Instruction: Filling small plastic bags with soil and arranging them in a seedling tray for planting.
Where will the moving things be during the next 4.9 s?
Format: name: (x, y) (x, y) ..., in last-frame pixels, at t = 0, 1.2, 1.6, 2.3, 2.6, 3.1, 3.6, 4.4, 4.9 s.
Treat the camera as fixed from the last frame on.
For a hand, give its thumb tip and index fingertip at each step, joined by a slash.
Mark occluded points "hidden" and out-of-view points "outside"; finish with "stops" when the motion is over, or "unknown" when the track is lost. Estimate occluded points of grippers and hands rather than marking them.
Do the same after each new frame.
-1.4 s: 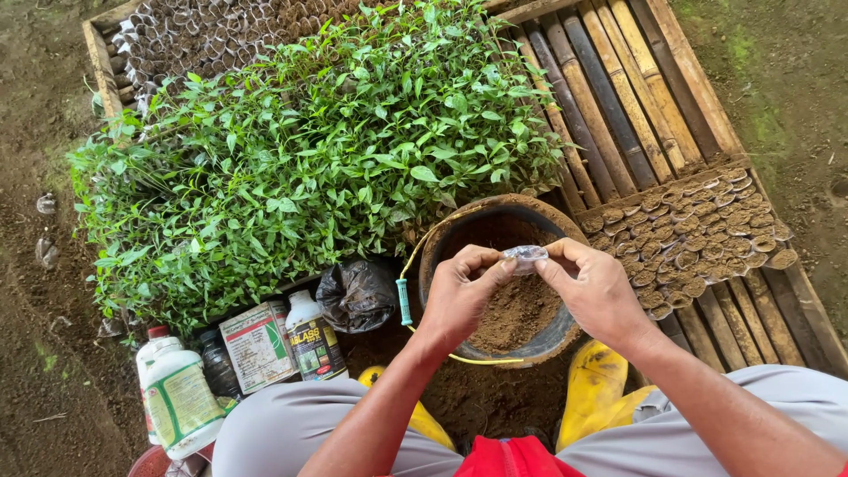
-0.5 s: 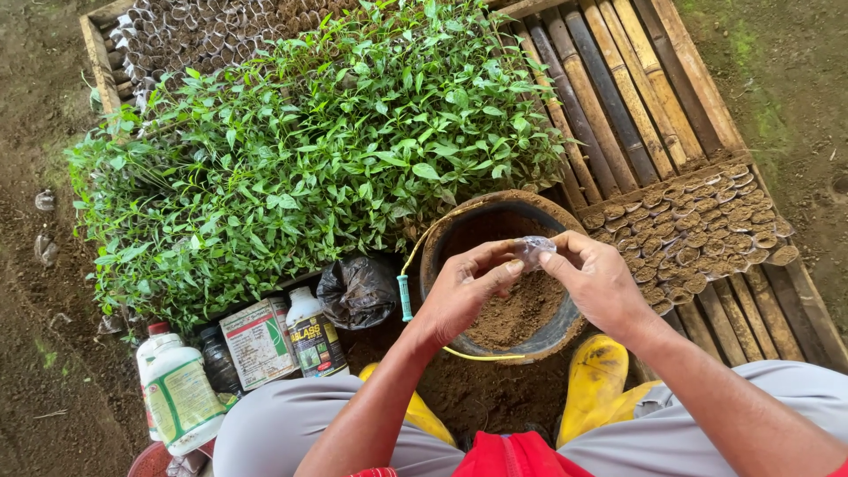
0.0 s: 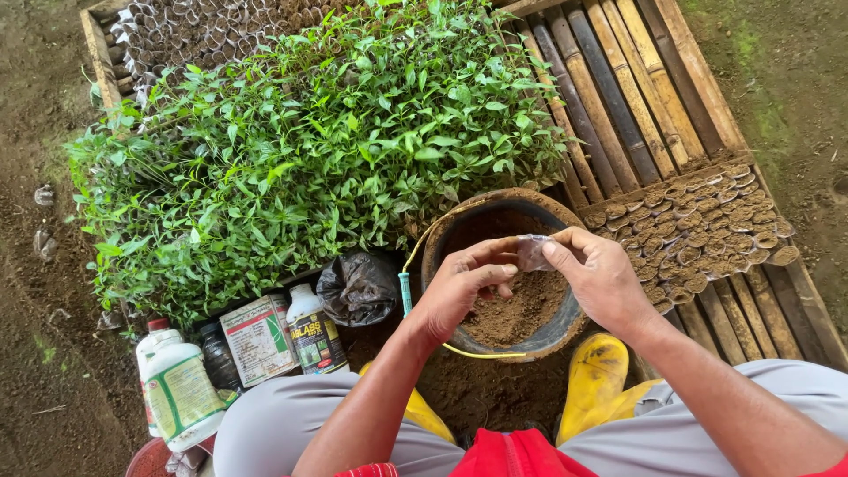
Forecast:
small clear plastic seedling bag: (533, 252) (490, 248) (483, 253) (484, 269) (485, 271) (485, 265) (482, 264) (486, 264) (494, 256)
left hand: (513, 268)/(523, 239) (480, 274)/(489, 240) (476, 286)/(492, 261) (475, 305)/(484, 298) (474, 304)/(489, 288) (473, 302)/(486, 276) (471, 298)/(483, 274) (470, 300)/(484, 280) (476, 285)/(476, 250)
right hand: (544, 239)/(535, 247) (487, 305)/(511, 284) (480, 304)/(491, 294) (517, 219)/(501, 235) (510, 222)/(495, 229) (474, 314)/(489, 287) (506, 250)/(490, 239) (505, 276)/(485, 246) (488, 272)/(482, 252)

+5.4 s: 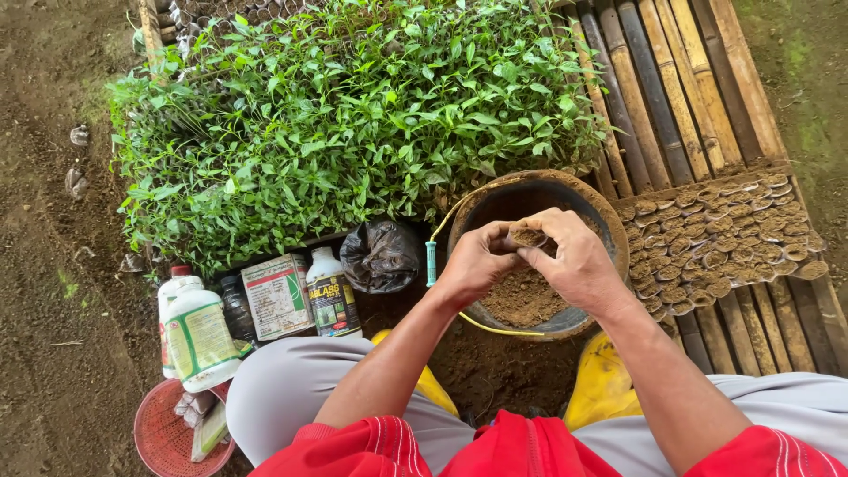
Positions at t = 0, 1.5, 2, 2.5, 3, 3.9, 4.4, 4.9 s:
left hand: (529, 258)/(524, 230) (538, 254)/(535, 223) (531, 250)/(532, 222) (532, 250)/(533, 227) (531, 251)/(530, 227) (539, 269)/(540, 243) (546, 268)/(545, 243) (543, 259)/(543, 229)
right hand: (520, 252)/(521, 227) (497, 297)/(504, 280) (565, 236)/(526, 237) (566, 232)/(524, 207) (501, 303)/(519, 285) (598, 175)/(577, 205) (574, 189)/(544, 221) (575, 212)/(519, 211)

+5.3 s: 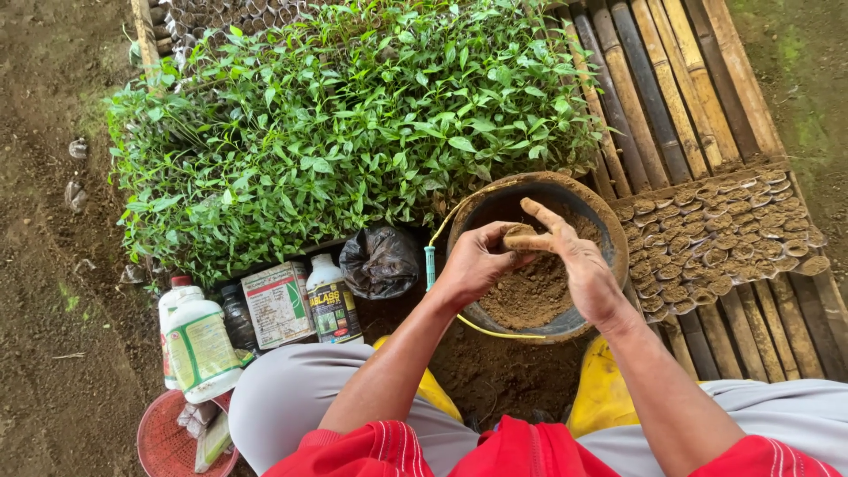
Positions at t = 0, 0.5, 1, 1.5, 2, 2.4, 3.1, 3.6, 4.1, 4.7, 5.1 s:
small clear plastic seedling bag: (518, 238) (518, 244) (595, 248) (846, 268) (794, 280) (784, 272) (789, 268) stops
left hand: (540, 256)/(535, 227) (515, 267)/(513, 215) (540, 280)/(528, 220) (562, 327)/(563, 278) (564, 328)/(565, 276) (564, 330)/(567, 278) (568, 330)/(568, 277) (569, 329)/(568, 278) (567, 330)/(563, 293) (377, 245)/(380, 239) (386, 277)/(386, 272)
right hand: (557, 228)/(506, 231) (513, 260)/(516, 219) (578, 256)/(577, 251) (831, 267)/(839, 281) (790, 274)/(782, 295) (784, 269)/(769, 284) (794, 285)/(774, 286) (794, 292)/(773, 286) (757, 153)/(750, 162) (631, 261)/(617, 218) (632, 260)/(623, 222)

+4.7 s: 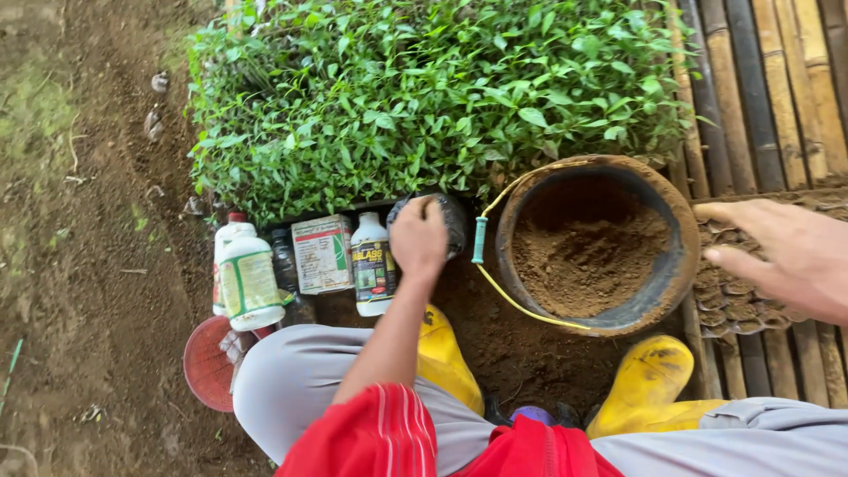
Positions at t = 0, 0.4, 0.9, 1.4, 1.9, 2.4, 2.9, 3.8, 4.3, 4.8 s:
small clear plastic seedling bag: hidden hidden hidden (585, 248) (632, 237) (626, 243) (630, 238) (622, 247) (625, 242) (623, 237)
left hand: (431, 203)/(434, 199) (432, 240)/(432, 235) (411, 228)/(418, 231) (569, 249)/(568, 255) (605, 218)/(603, 227) (609, 237)/(607, 230) (616, 233)/(613, 217) (607, 235)/(605, 230) (613, 250)/(613, 230) (616, 242)/(610, 233)
right hand: (708, 253)/(698, 207) (706, 256)/(702, 215) (699, 261)/(691, 219) (666, 261)/(651, 230) (653, 232)/(640, 254) (634, 243)/(630, 251) (647, 236)/(636, 253) (640, 238)/(632, 260) (649, 228)/(635, 255) (643, 241)/(632, 247)

